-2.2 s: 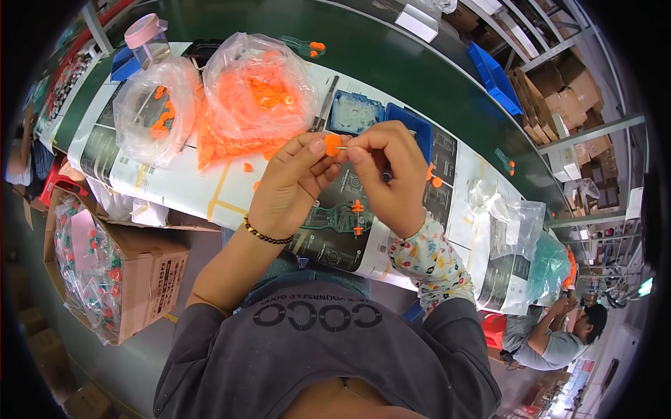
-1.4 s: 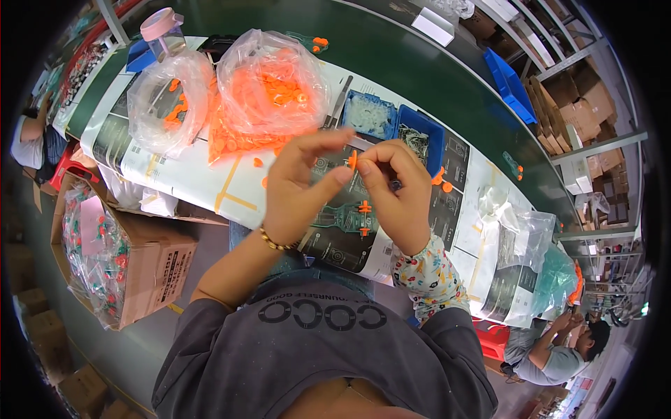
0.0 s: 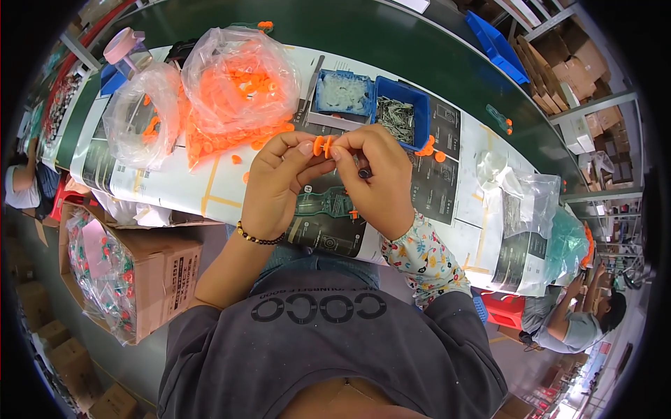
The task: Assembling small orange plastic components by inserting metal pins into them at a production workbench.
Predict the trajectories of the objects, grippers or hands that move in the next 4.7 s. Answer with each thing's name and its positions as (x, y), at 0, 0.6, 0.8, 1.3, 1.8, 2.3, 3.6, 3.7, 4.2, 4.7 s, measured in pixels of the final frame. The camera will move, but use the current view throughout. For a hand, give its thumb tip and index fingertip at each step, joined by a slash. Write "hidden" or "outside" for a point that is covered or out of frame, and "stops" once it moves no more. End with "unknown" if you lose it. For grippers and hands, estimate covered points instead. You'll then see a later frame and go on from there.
clear green toy chassis: (325, 204) (325, 204) (325, 204) (325, 204) (337, 204) (340, 205) (343, 88) (356, 49) (306, 39) (306, 39)
clear green toy chassis: (500, 118) (500, 118) (500, 118) (500, 118) (500, 118) (500, 118) (500, 118) (500, 118) (456, 86) (328, 197)
orange plastic gear: (328, 147) (329, 177) (336, 176) (343, 183) (348, 189) hidden hidden hidden hidden hidden
orange plastic disc: (318, 147) (327, 181) (334, 181) (342, 187) (347, 193) hidden hidden hidden hidden hidden
small dark-handled metal tool: (364, 173) (369, 186) hidden hidden hidden hidden hidden hidden hidden hidden
left hand: (304, 143)/(314, 139) (320, 168)/(327, 161) (338, 187)/(335, 166) (350, 209)/(342, 168) (343, 212)/(343, 173) (342, 216)/(346, 189) (345, 105)/(343, 46) (353, 58)/(367, 16) (314, 55)/(335, 21) (156, 132)/(157, 123)
right hand: (338, 149)/(343, 146) (341, 180)/(341, 171) (348, 182)/(348, 168) (350, 188)/(352, 181) (348, 185)/(358, 184) (396, 159)/(378, 189) (497, 171)/(480, 190) (490, 165)/(477, 187) (460, 94)/(459, 83) (341, 216)/(327, 189)

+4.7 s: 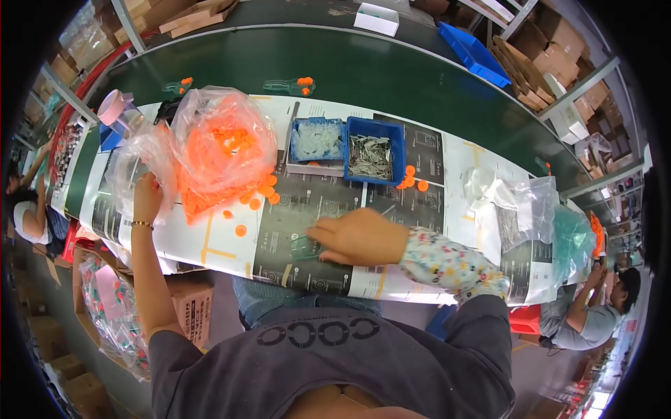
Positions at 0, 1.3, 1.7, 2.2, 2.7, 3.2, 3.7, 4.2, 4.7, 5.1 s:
orange plastic gear: hidden hidden hidden (292, 221) (276, 213) (238, 210) (277, 198) (282, 208) (325, 213) (327, 208)
thin metal pin: hidden hidden hidden hidden hidden hidden (283, 199) (285, 208) (321, 214) (323, 208)
small dark-handled metal tool: hidden hidden hidden (321, 225) (324, 222) (326, 219) (330, 215) (329, 224) (372, 221) (371, 218)
left hand: (156, 187)/(156, 178) (127, 184)/(128, 181) (234, 195)/(229, 181) (298, 228)/(300, 211) (274, 216)/(281, 201) (229, 214)/(233, 199) (261, 197)/(273, 193) (267, 209)/(272, 195) (223, 143)/(224, 137) (224, 130)/(225, 122)
right hand: (327, 259)/(312, 236) (362, 161)/(363, 157) (348, 187)/(347, 183) (322, 223)/(316, 217) (336, 150)/(338, 148) (314, 125)/(321, 122) (292, 202)/(295, 196) (292, 212)/(292, 209) (334, 214)/(337, 214) (335, 210)/(336, 210)

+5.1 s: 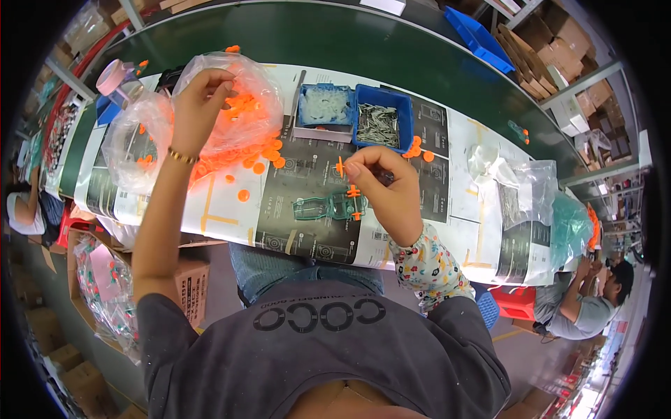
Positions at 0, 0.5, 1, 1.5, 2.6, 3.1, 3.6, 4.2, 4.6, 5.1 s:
clear green toy chassis: (327, 206) (327, 206) (327, 206) (327, 206) (339, 209) (338, 208) (336, 211) (329, 120) (309, 56) (272, 54)
orange plastic gear: (340, 167) (322, 169) (316, 173) (322, 194) (343, 197) hidden hidden hidden hidden hidden
orange plastic disc: hidden (309, 165) (310, 174) (322, 200) (342, 200) hidden hidden hidden hidden hidden
thin metal pin: (335, 167) (317, 168) hidden hidden hidden hidden hidden hidden hidden hidden
small dark-handled metal tool: (385, 178) (366, 188) (355, 198) (358, 203) hidden hidden hidden hidden (380, 157) (380, 159)
left hand: (232, 89)/(233, 82) (298, 163)/(302, 154) (296, 167)/(304, 164) (312, 190)/(315, 182) (344, 217)/(344, 175) (340, 219)/(341, 194) (342, 222)/(339, 198) (324, 143)/(327, 103) (309, 62)/(316, 42) (129, 135)/(128, 130)
right hand: (349, 168)/(349, 169) (332, 169)/(332, 168) (324, 178)/(328, 175) (330, 202)/(329, 188) (344, 186)/(352, 185) (395, 175)/(372, 199) (376, 189)/(360, 208) (430, 148)/(420, 169) (363, 178)/(377, 184) (361, 185)/(373, 193)

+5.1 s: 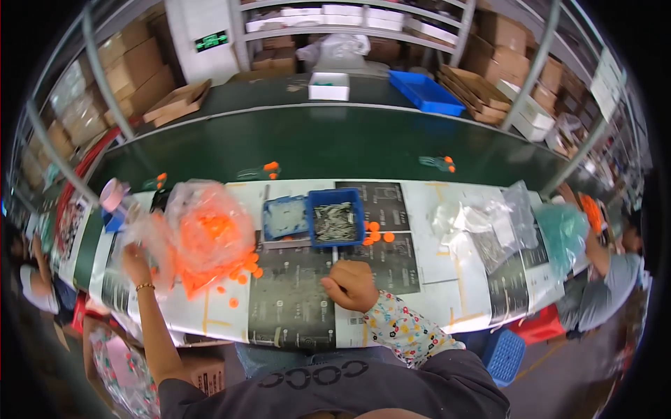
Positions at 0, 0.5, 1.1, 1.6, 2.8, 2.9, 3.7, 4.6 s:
clear green toy chassis: (437, 163) (437, 163) (385, 135) (272, 307) stops
orange plastic gear: hidden hidden hidden hidden (298, 279) (293, 281) (254, 266) (290, 265)
thin metal pin: hidden hidden hidden hidden hidden hidden (257, 268) (286, 265)
left hand: (135, 247)/(134, 243) (155, 265)/(154, 257) (153, 267)/(155, 260) (153, 260)/(151, 257) (299, 287)/(298, 280) (294, 288)/(293, 280) (241, 271)/(248, 262) (215, 222)/(214, 217)
right hand: (324, 281)/(336, 285) (394, 161)/(396, 158) (384, 143)/(384, 124) (292, 288)/(289, 265) (295, 199)/(299, 196) (294, 198)/(298, 196) (265, 267)/(264, 264) (296, 267)/(300, 264)

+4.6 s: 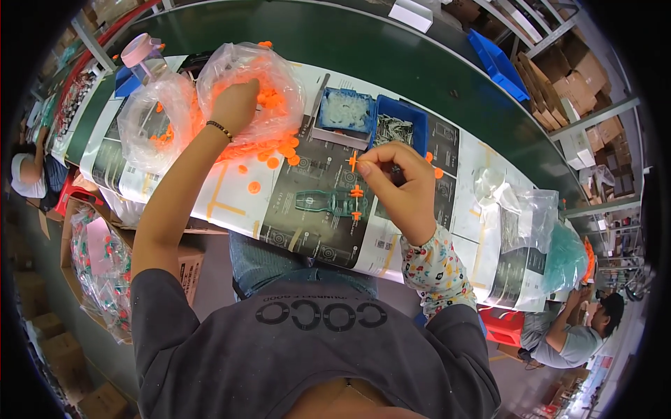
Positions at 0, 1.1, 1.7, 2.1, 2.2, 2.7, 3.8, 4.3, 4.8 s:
clear green toy chassis: (329, 202) (329, 202) (329, 202) (344, 206) (343, 206) (344, 207) (343, 211) (347, 216) (341, 209)
orange plastic gear: (353, 161) (326, 167) (339, 179) (350, 191) (347, 193) hidden hidden hidden hidden
orange plastic disc: hidden (320, 165) (338, 184) (349, 195) (347, 196) hidden hidden hidden hidden
thin metal pin: (349, 160) (333, 170) hidden hidden hidden hidden hidden hidden hidden
left hand: (253, 97)/(253, 92) (306, 156)/(315, 155) (339, 193)/(336, 174) (356, 216)/(349, 175) (353, 215)/(347, 173) (342, 219)/(346, 187) (344, 220)/(346, 196) (343, 222)/(345, 198) (337, 213)/(349, 179)
right hand: (361, 166)/(365, 164) (336, 171)/(340, 163) (350, 190)/(351, 179) (355, 194)/(359, 187) (353, 194)/(356, 186) (366, 169)/(370, 186) (393, 177)/(374, 203) (405, 184)/(385, 210) (463, 173)/(437, 187)

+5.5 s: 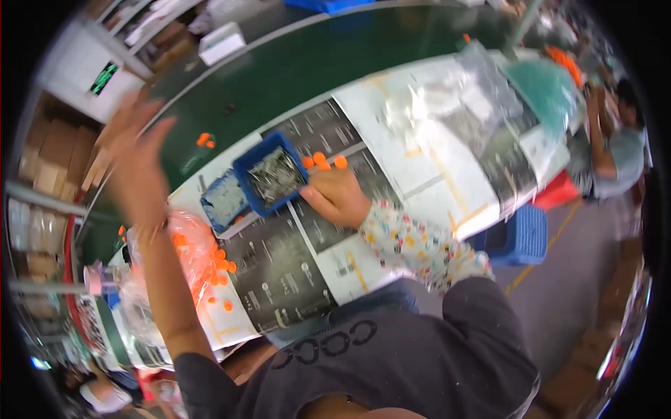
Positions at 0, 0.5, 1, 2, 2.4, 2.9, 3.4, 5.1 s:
right hand: (304, 191)/(321, 197) (296, 186)/(311, 193) (301, 179)/(315, 188) (329, 179)/(331, 191) (314, 182)/(329, 195) (317, 177)/(334, 192) (312, 181)/(329, 195) unknown

